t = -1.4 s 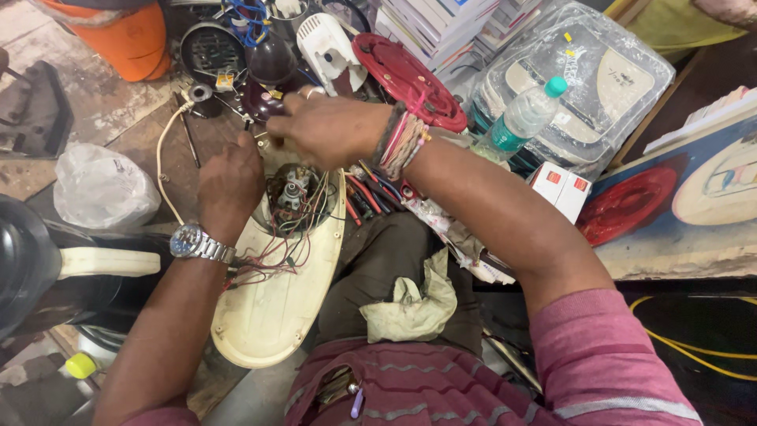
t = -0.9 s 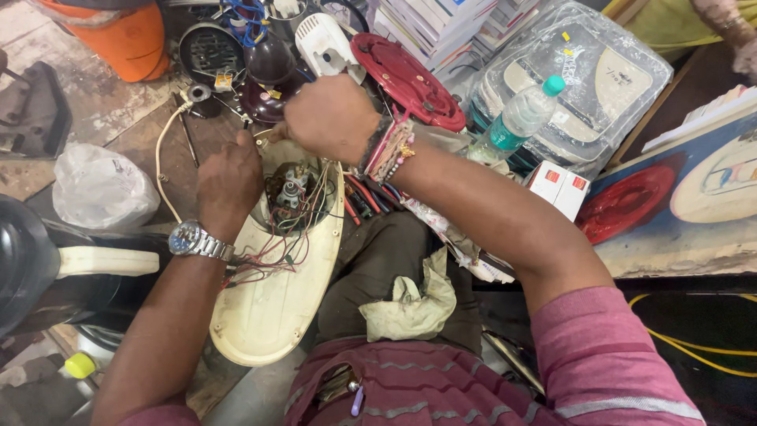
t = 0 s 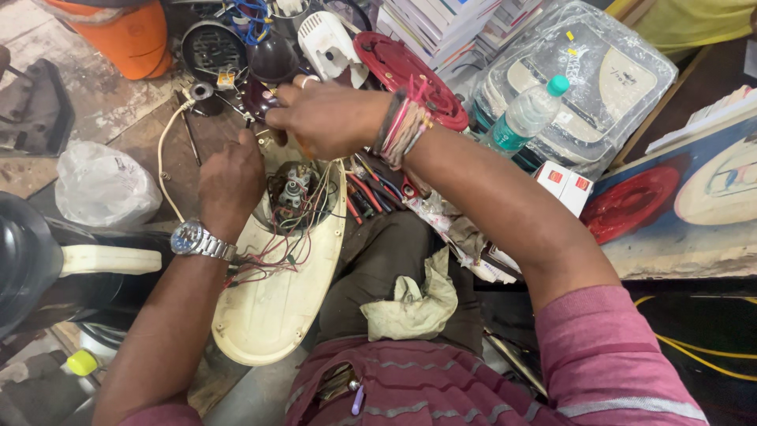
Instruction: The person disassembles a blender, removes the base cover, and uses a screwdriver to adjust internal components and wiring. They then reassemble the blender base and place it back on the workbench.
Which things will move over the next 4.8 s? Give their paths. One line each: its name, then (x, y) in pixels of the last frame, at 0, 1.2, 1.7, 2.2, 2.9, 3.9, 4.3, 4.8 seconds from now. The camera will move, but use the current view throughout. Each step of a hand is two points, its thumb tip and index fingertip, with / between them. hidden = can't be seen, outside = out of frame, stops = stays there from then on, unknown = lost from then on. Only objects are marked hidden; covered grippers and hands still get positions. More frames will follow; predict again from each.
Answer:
cream blender motor housing: (282, 252) (282, 253) (285, 248) (288, 241) (291, 224) (307, 218) (305, 229) (305, 216)
amber-handled screwdriver: (298, 144) hidden (388, 80) (384, 156) (372, 147) stops
black blender with cream-handled jar: (53, 270) (53, 270) (53, 270) (53, 270) (53, 270) (35, 237) (36, 201) (48, 203)
white bottle with yellow-green cap: (97, 349) (97, 349) (97, 349) (97, 349) (97, 349) (49, 314) (32, 278) (52, 268)
left hand: (250, 148)/(246, 150) (249, 152)/(245, 151) (249, 151)/(245, 147) (243, 151)/(240, 148) (224, 207)/(210, 187) (175, 260)/(73, 294) (148, 243)/(46, 255) (346, 305)/(329, 240)
right hand: (292, 143)/(279, 121) (292, 143)/(284, 123) (420, 99)/(408, 78) (393, 178)/(398, 151) (352, 232)/(352, 199) (348, 224)/(342, 214) (345, 227)/(342, 209) (340, 210)/(335, 203)

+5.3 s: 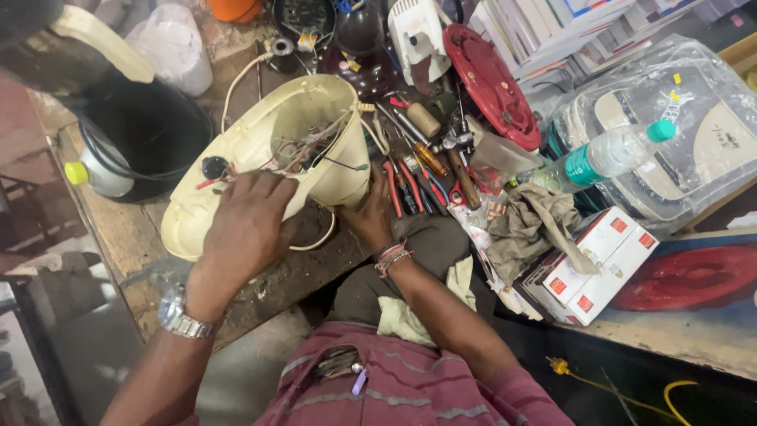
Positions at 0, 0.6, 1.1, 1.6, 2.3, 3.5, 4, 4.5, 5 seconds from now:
cream round blender cover: hidden (359, 195) (351, 186) (350, 183) (377, 210) (346, 254) (260, 259) stops
left hand: (289, 226)/(292, 188) (276, 200)/(270, 167) (251, 191)/(245, 158) (258, 170)/(241, 121) (256, 168)/(240, 116) (337, 260)/(330, 246) (251, 289)/(250, 287) (315, 129)/(295, 95) (323, 132)/(302, 87)
right hand: (332, 207)/(375, 162) (339, 207)/(377, 161) (345, 213)/(373, 166) (341, 213)/(373, 166) (371, 235)/(405, 193) (392, 219)/(395, 200) (382, 225)/(383, 210) (377, 180)/(375, 181) (378, 147)/(373, 153)

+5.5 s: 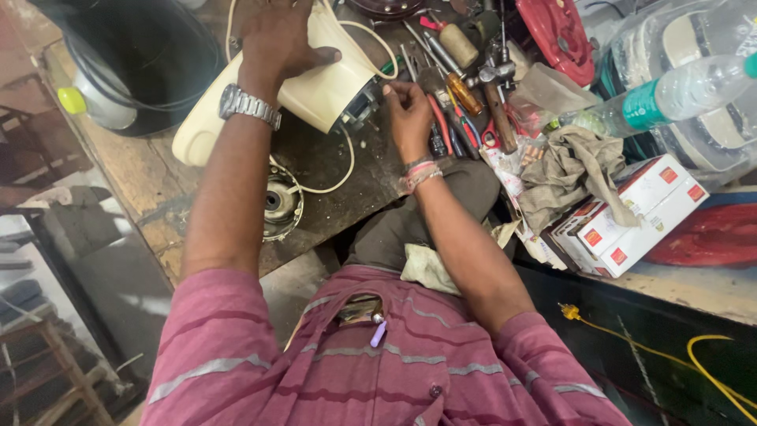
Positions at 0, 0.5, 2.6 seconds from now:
right hand: (385, 88)/(389, 87) (345, 142)/(349, 123) (341, 144)/(349, 142)

